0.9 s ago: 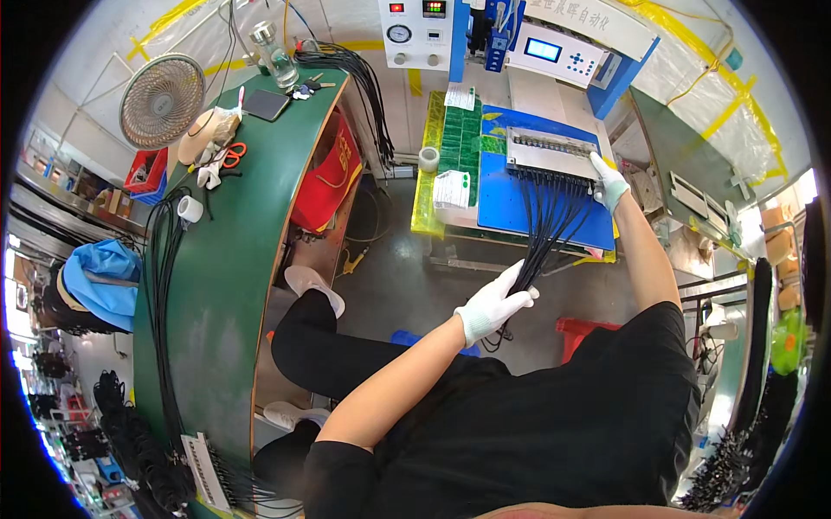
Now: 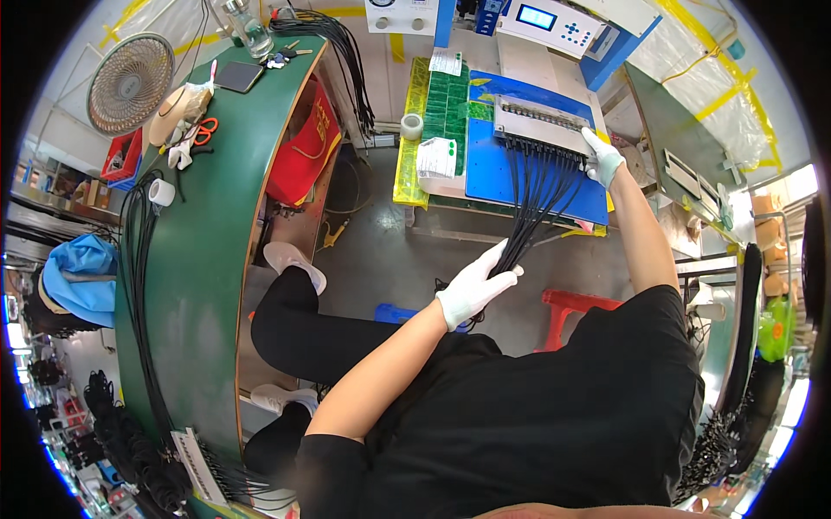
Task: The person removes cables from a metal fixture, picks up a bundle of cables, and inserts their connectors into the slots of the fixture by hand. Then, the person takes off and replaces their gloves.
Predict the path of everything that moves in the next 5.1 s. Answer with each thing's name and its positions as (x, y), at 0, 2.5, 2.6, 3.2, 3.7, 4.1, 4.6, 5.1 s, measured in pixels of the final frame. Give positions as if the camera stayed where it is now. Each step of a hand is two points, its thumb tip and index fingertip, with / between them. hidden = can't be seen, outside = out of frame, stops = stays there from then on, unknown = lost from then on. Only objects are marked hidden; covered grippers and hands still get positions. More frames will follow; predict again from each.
metal cable fixture with hinged lid: (197, 465) (199, 473) (200, 474) (202, 462) (189, 349) (166, 412) (199, 350) (205, 341)
bundle of black cables: (525, 228) hidden hidden hidden hidden hidden (471, 214) (471, 214)
bundle of black cables: (253, 490) (244, 447) (245, 447) (244, 454) (247, 366) (252, 363) (229, 348) (256, 365)
left hand: (515, 280)/(517, 241) (263, 440)/(256, 450) (263, 439)/(256, 450) (266, 437)/(254, 424) (258, 356)/(264, 336) (267, 359)/(270, 336) (281, 367)/(276, 348) (252, 370)/(259, 339)
right hand: (581, 128)/(582, 140) (184, 417)/(194, 401) (184, 418)/(194, 401) (179, 398)/(192, 389) (195, 284)/(209, 276) (136, 350)/(135, 335) (226, 468)/(220, 466) (182, 296)/(182, 292)

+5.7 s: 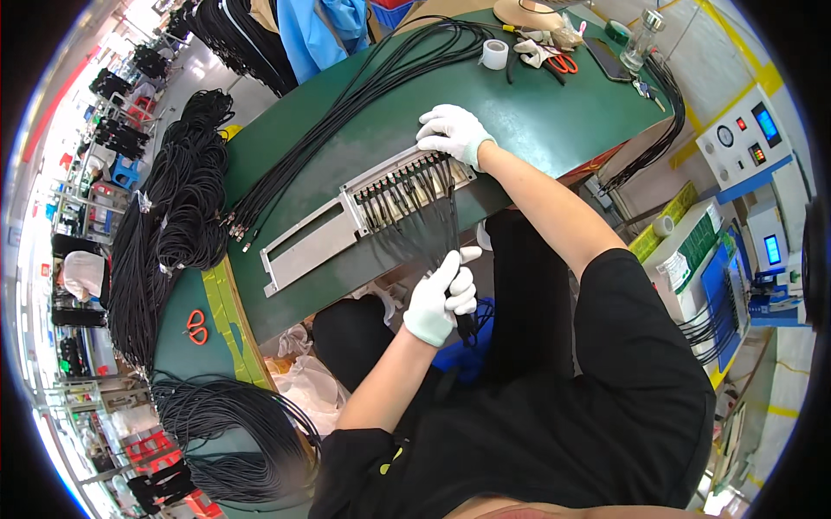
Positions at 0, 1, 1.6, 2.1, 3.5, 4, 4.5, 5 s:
metal cable fixture with hinged lid: (405, 189) (405, 188) (405, 188) (405, 188) (357, 201) stops
bundle of black cables: (444, 257) (322, 342) (224, 353) (285, 163) (274, 194) stops
left hand: (449, 251)/(477, 249) (323, 339)/(361, 341) (149, 364)/(144, 348) (307, 202)/(298, 196) (265, 427)/(261, 434) (238, 446)/(245, 440) stops
right hand: (423, 145)/(424, 138) (420, 133)/(418, 119) (408, 267)/(386, 248) (384, 77)/(362, 48) (389, 182)/(376, 180) (395, 155)/(380, 158) stops

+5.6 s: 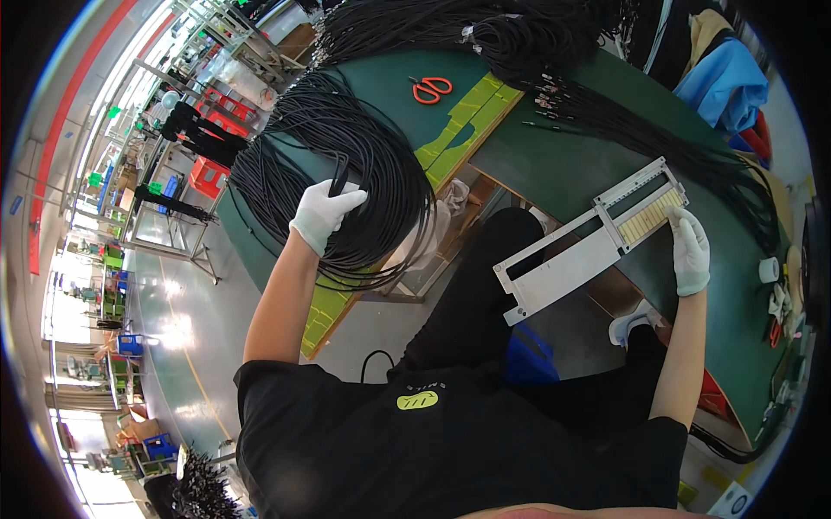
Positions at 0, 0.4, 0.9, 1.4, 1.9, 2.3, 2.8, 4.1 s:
looped bundle of black cables: (339, 179) (328, 157) (364, 219) (480, 220) (538, 207) (556, 273) (518, 172) (731, 319)
left hand: (363, 196)/(358, 196) (329, 174)/(336, 170) (381, 247)/(372, 242) (482, 316)/(472, 285) (501, 322)/(513, 301) (484, 219)/(519, 161) (294, 126)/(304, 99) (588, 221)/(596, 179)

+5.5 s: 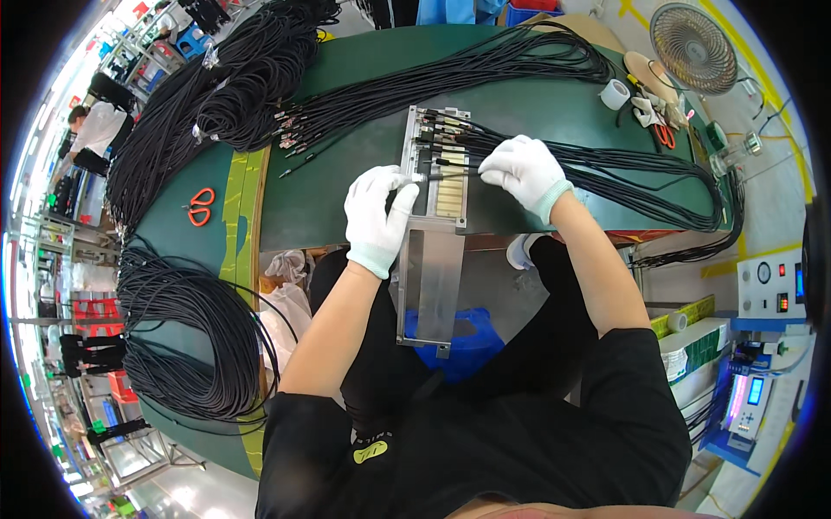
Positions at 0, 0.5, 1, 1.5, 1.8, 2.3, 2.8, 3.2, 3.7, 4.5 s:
looped bundle of black cables: (604, 173) (598, 171) (582, 166) (586, 166) (593, 169) (596, 171) (593, 170) (592, 169) (588, 168) (603, 172)
left hand: (412, 190)/(403, 185) (394, 194)/(393, 199) (394, 195)/(392, 187) (435, 221)/(436, 199) (455, 246)/(455, 205) (433, 209)/(427, 196) (431, 211)/(425, 208) (411, 201)/(406, 204) (401, 193)/(399, 187) (452, 223)/(453, 199)
right hand: (487, 176)/(489, 172) (472, 200)/(473, 191) (487, 209)/(494, 206) (485, 214)/(491, 213) (484, 209)/(492, 206) (485, 178)/(492, 173) (445, 218)/(447, 207) (459, 207)/(463, 199) (482, 198)/(487, 198) (482, 167)/(485, 153)

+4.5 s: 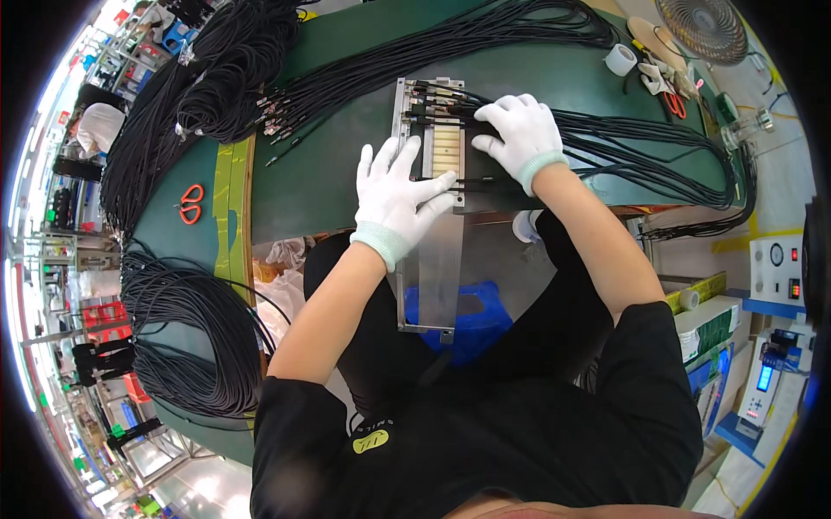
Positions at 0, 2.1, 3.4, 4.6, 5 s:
left hand: (449, 202)/(449, 175) (435, 190)/(432, 161) (399, 180)/(400, 175) (405, 171)/(404, 178) (362, 157)/(368, 157)
right hand: (478, 139)/(481, 125) (479, 166)/(486, 162) (442, 182)/(444, 175) (426, 179)/(427, 164) (463, 151)/(462, 145)

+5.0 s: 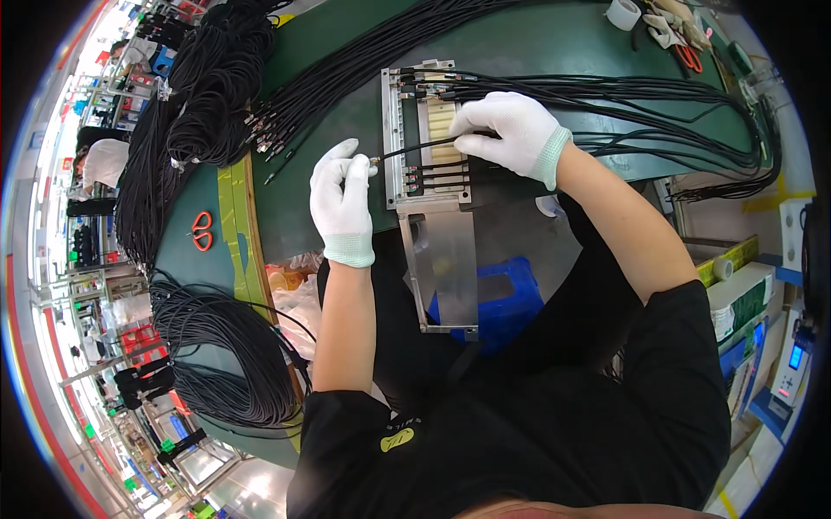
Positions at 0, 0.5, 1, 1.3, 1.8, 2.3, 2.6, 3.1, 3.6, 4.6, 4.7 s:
looped bundle of black cables: (610, 106) (614, 107) (615, 107) (618, 107) (620, 107) (642, 104) (639, 114) (621, 106) stops
thin dark stick tool: hidden hidden hidden hidden hidden hidden hidden (654, 9) (707, 17) (518, 194) (502, 185)
left hand: (357, 161)/(364, 160) (366, 164)/(368, 150) (375, 165)/(382, 153) (373, 165)/(379, 152) (424, 179)/(418, 146) (446, 178)/(449, 154) (435, 183)/(440, 162) (431, 183)/(435, 161) (405, 177)/(404, 146) (522, 265)/(526, 202) (526, 271)/(529, 208)
right hand: (463, 139)/(462, 131) (490, 137)/(496, 136) (492, 141)/(495, 137) (492, 131)/(495, 130) (489, 144)/(492, 146) (492, 124)/(497, 115) (472, 130)/(478, 122) (660, 36)/(662, 31) (713, 31)/(712, 30) (538, 237)/(536, 211) (535, 237)/(529, 217)

